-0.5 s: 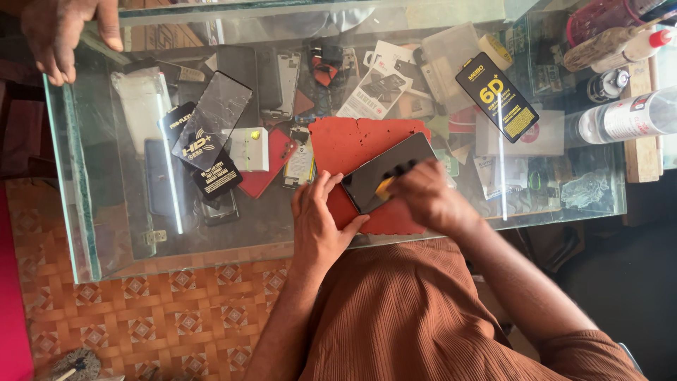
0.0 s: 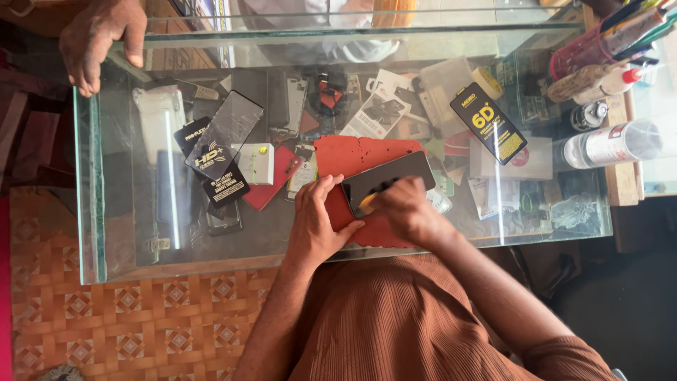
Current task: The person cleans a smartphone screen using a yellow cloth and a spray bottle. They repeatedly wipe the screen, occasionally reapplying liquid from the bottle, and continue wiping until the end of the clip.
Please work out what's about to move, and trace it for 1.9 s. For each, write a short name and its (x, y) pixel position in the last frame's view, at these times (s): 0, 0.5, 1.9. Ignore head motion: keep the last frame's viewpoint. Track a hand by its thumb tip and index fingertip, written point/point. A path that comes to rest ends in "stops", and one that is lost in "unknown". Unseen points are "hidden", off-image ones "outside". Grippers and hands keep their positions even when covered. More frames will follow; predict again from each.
yellow cloth: (368, 201) (360, 207) (349, 212)
right hand: (387, 210)/(369, 203) (379, 210)/(362, 204) (370, 225)/(354, 213)

